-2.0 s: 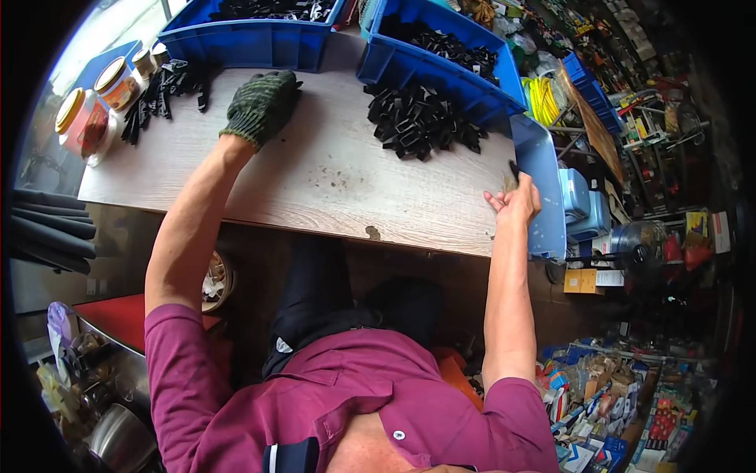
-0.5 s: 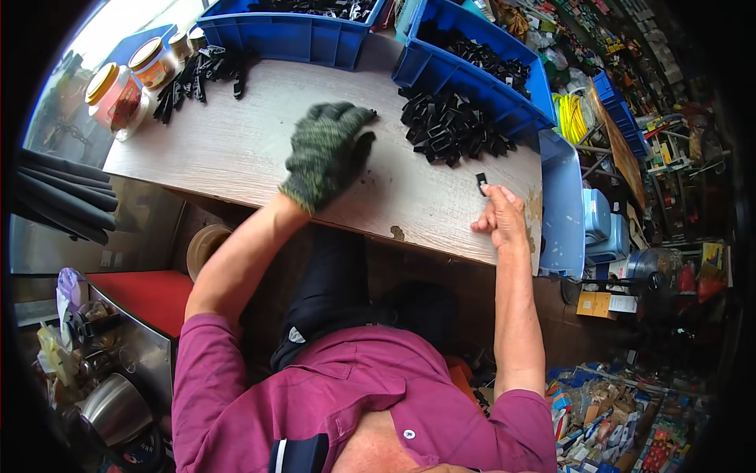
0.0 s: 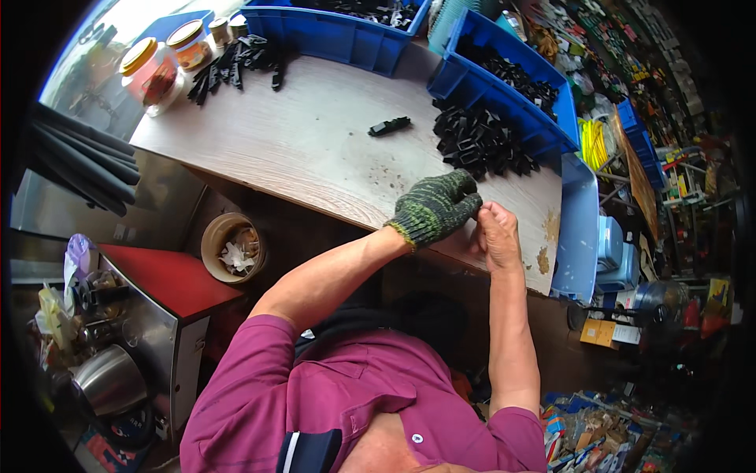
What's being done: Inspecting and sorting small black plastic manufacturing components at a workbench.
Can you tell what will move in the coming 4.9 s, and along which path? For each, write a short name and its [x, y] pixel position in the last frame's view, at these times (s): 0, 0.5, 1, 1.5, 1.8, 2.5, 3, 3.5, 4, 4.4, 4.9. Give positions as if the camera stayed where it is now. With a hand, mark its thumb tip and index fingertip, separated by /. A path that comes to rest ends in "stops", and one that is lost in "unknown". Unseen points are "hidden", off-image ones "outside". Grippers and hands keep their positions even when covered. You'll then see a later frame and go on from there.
long black plastic clip body: [389, 125] [389, 125] [405, 130] [471, 214] [507, 215] [560, 219] hidden hidden hidden hidden hidden
long black plastic clip body: [278, 77] [278, 77] [278, 77] [278, 77] [278, 77] [278, 77] [278, 77] [278, 77] [278, 77] [278, 77] [320, 77]
small black plastic cap: hidden hidden hidden hidden hidden hidden hidden [507, 184] [488, 201] [479, 206] [483, 206]
left hand: [475, 199]/[467, 190] [469, 187]/[467, 191] [398, 137]/[391, 130] [458, 214]/[461, 204] [474, 213]/[474, 195] [474, 219]/[476, 200] [476, 231]/[481, 213] [472, 213]/[476, 198] [483, 202]/[484, 186] [403, 135]/[390, 115] [319, 84]/[310, 84]
right hand: [478, 207]/[472, 213] [479, 195]/[467, 198] [497, 198]/[478, 211] [499, 202]/[479, 211] [493, 204]/[483, 224] [582, 216]/[571, 218] [515, 172]/[521, 172] [511, 183]/[510, 188] [491, 199]/[486, 205] [488, 197]/[478, 211] [499, 197]/[479, 213]

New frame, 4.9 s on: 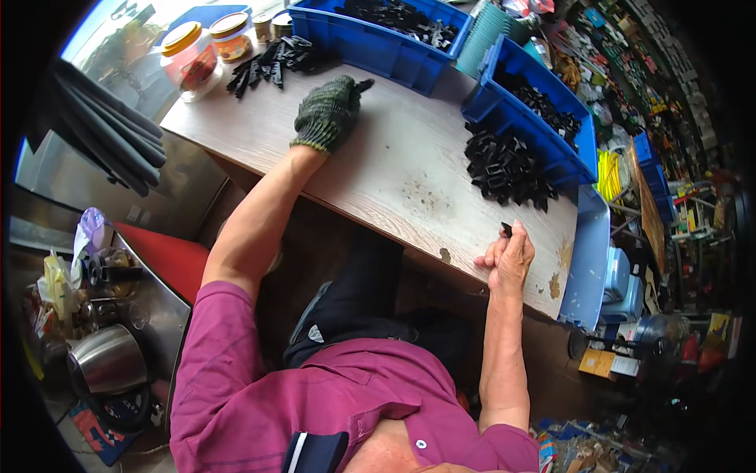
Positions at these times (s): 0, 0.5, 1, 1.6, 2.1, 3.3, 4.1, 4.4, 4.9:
long black plastic clip body: [363, 86] [495, 236] [500, 234] [514, 236] hidden hidden hidden hidden hidden
bunch of black plastic clip bodies: hidden hidden hidden hidden hidden hidden [289, 47] [319, 68] [330, 77]
left hand: [362, 93]/[353, 92] [483, 237]/[485, 224] [493, 228]/[496, 216] [502, 237]/[502, 212] [505, 250]/[509, 231] [498, 219]/[498, 204] [320, 64]/[323, 52] [346, 94]/[366, 82] [357, 110]/[374, 96]
right hand: [521, 222]/[501, 235] [524, 225]/[502, 232] [517, 223]/[502, 240] [532, 229]/[519, 241] [555, 218]/[556, 220] [504, 224]/[498, 220] [505, 219]/[492, 232] stops

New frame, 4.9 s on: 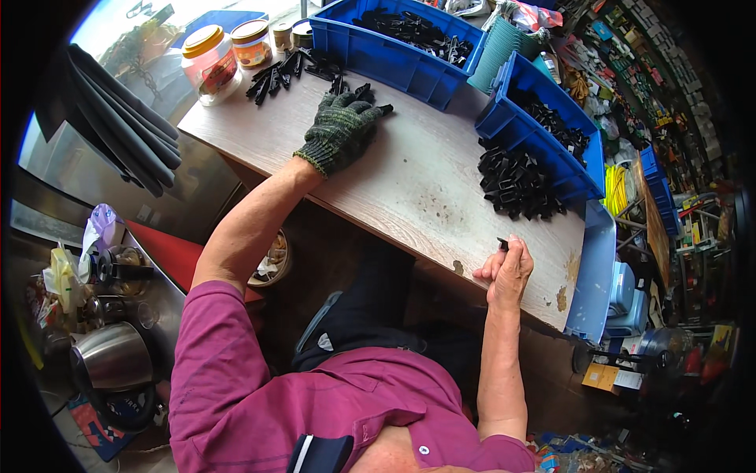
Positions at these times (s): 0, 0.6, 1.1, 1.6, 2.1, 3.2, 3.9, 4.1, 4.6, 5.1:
long black plastic clip body: hidden hidden [478, 222] [498, 240] hidden hidden hidden hidden [573, 240] [573, 240]
long black plastic clip body: [384, 110] [404, 141] [379, 121] stops
left hand: [375, 124]/[391, 111] [398, 141]/[384, 136] [469, 229]/[468, 213] [485, 243]/[489, 227] [503, 270]/[510, 247] [483, 241]/[485, 221] [485, 238]/[484, 219] [485, 238]/[483, 220] [489, 235]/[498, 211] [496, 232]/[497, 218]
right hand: [517, 235]/[503, 248] [517, 236]/[503, 248] [525, 239]/[512, 253] [523, 235]/[508, 246] [526, 250]/[514, 260] [565, 221]/[568, 219] [559, 209]/[560, 206] [559, 210]/[560, 211] [520, 224]/[518, 219] [505, 228]/[498, 228]

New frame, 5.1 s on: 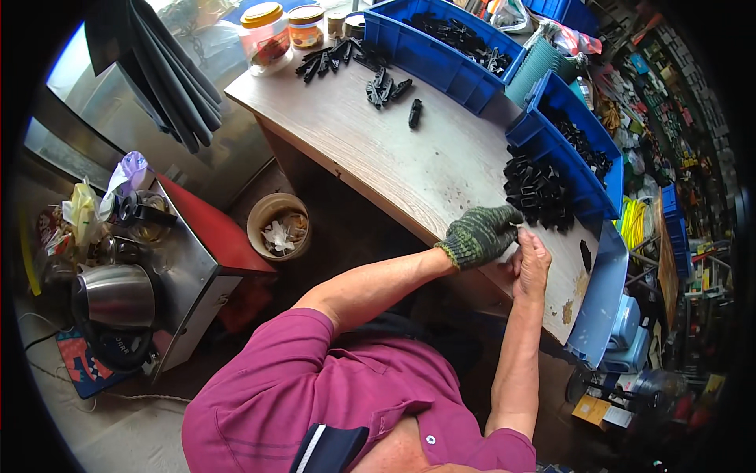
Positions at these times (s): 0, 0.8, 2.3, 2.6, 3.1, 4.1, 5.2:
long black plastic clip body: [415, 114] hidden hidden [515, 245] [523, 247] hidden [530, 243]
left hand: [514, 231]/[517, 218] [430, 127]/[430, 123] [516, 252]/[522, 230] [515, 242]/[515, 224] [516, 249]/[518, 233] [520, 254]/[520, 230] [521, 253]/[523, 237]
right hand: [523, 228]/[516, 229] [534, 228]/[522, 242] [538, 237]/[525, 244] [537, 241]/[524, 246] [540, 240]/[527, 248] [539, 243]/[525, 251] [544, 239]/[527, 245]

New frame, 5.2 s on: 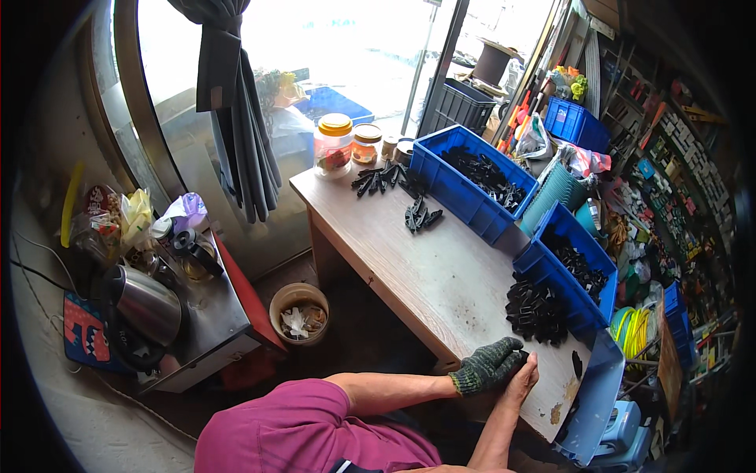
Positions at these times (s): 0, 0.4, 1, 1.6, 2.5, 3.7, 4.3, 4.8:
long black plastic clip body: [521, 356] [520, 364] [550, 373] hidden hidden hidden hidden hidden
bunch of black plastic clip bodies: [422, 215] [422, 215] [422, 215] [422, 215] [422, 215] [437, 224] [443, 225] [443, 225]
left hand: [513, 366]/[516, 353] [515, 365]/[515, 354] [510, 363]/[517, 351] [510, 371]/[516, 362] [520, 350]/[527, 338] [419, 241]/[435, 231] [427, 256]/[438, 249] [434, 251]/[432, 239]
right hand: [535, 354]/[520, 359] [534, 361]/[519, 365] [570, 376]/[551, 383] [562, 344]/[557, 352] [532, 352]/[526, 360] [529, 352]/[516, 360] stops

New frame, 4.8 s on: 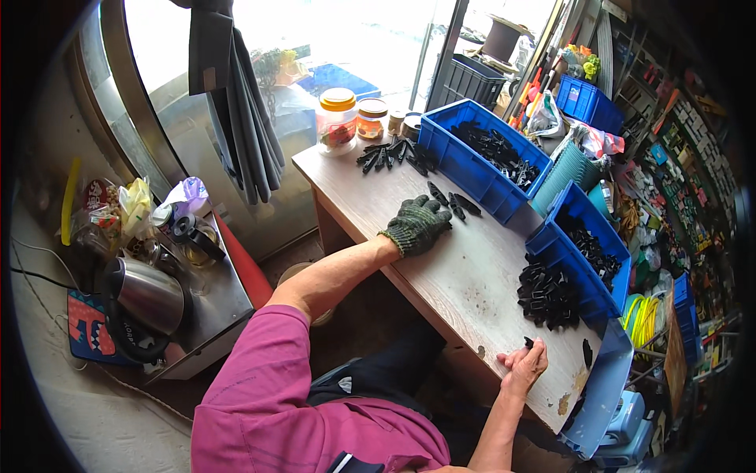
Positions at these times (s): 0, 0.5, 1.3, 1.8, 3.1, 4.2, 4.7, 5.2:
long black plastic clip body: [587, 354] [587, 354] [587, 354] [587, 354] [587, 354] [587, 354] [604, 354] hidden
long black plastic clip body: hidden [470, 266] [526, 354] [528, 350] [530, 345] hidden hidden hidden
left hand: [444, 229]/[442, 217] [460, 269]/[463, 261] [521, 345]/[527, 330] [526, 345]/[530, 334] [522, 338]/[525, 335] [523, 346]/[529, 336] [523, 349]/[530, 337] [522, 353]/[529, 342]
right hand: [540, 338]/[529, 346] [541, 336]/[528, 344] [543, 349]/[531, 357] [542, 346]/[527, 354] [548, 348]/[528, 351] [591, 372]/[582, 372] [592, 348]/[585, 354] [553, 314]/[553, 326]

